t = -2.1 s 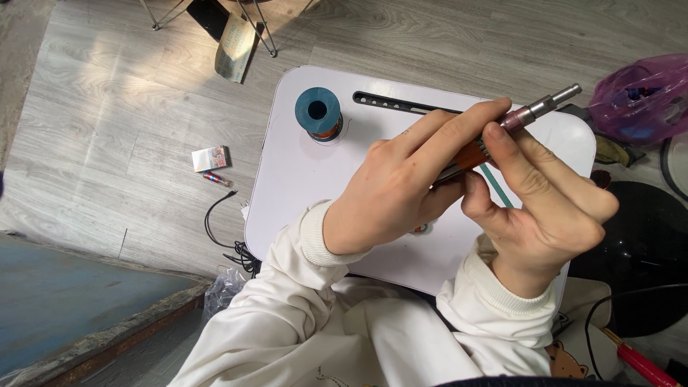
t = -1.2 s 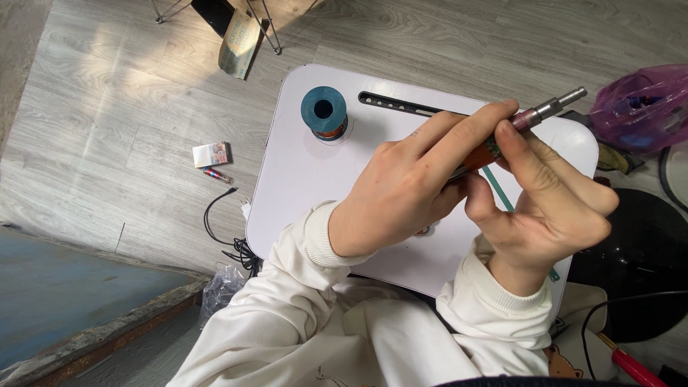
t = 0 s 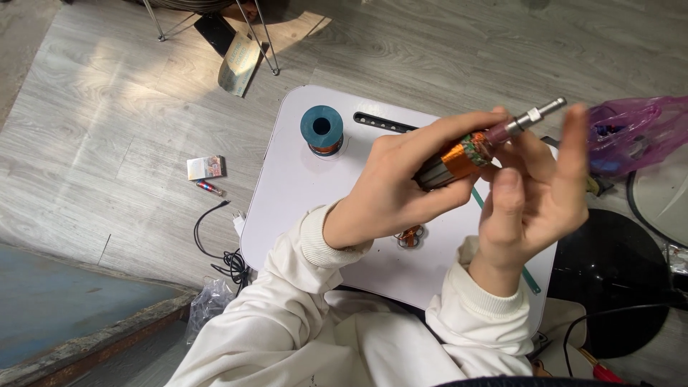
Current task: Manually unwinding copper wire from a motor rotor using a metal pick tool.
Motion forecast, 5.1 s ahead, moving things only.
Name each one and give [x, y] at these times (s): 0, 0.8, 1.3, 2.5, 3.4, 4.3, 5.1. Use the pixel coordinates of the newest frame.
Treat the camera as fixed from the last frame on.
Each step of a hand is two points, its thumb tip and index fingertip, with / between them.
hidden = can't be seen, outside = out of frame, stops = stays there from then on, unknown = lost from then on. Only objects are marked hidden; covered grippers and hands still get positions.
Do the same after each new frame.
copper-wound motor rotor with steel shaft: [478, 147] [478, 134] [486, 131] [482, 135] [481, 141] [471, 135] [500, 156]
left hand: [463, 172]/[495, 116] [483, 170]/[491, 109] [488, 170]/[499, 99] [485, 178]/[487, 104] [488, 190]/[490, 118] [462, 165]/[474, 117] [468, 154]/[507, 132]
right hand: [511, 168]/[581, 113] [479, 168]/[489, 172] [493, 164]/[494, 167] [494, 163]/[492, 157] [493, 178]/[495, 181] [499, 148]/[505, 133] [474, 194]/[511, 145]

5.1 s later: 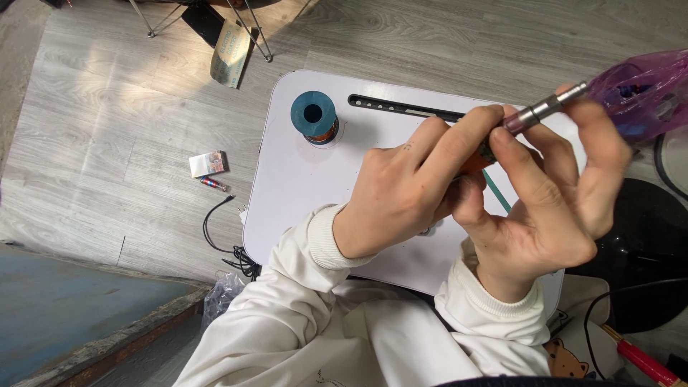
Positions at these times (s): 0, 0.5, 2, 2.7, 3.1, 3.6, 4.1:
copper-wound motor rotor with steel shaft: [489, 141] [489, 139] [483, 135] [464, 118] [475, 109] [472, 116] [470, 136]
left hand: [457, 140]/[499, 112] [448, 142]/[491, 110] [471, 151]/[483, 112] [466, 161]/[474, 101] [477, 146]/[476, 72] [441, 155]/[486, 93] [429, 171]/[480, 109]
right hand: [458, 189]/[501, 128] [476, 163]/[502, 131] [470, 159]/[499, 129] [473, 153]/[482, 146] [481, 140]/[487, 132] [474, 151]/[477, 142] [471, 159]/[477, 152]

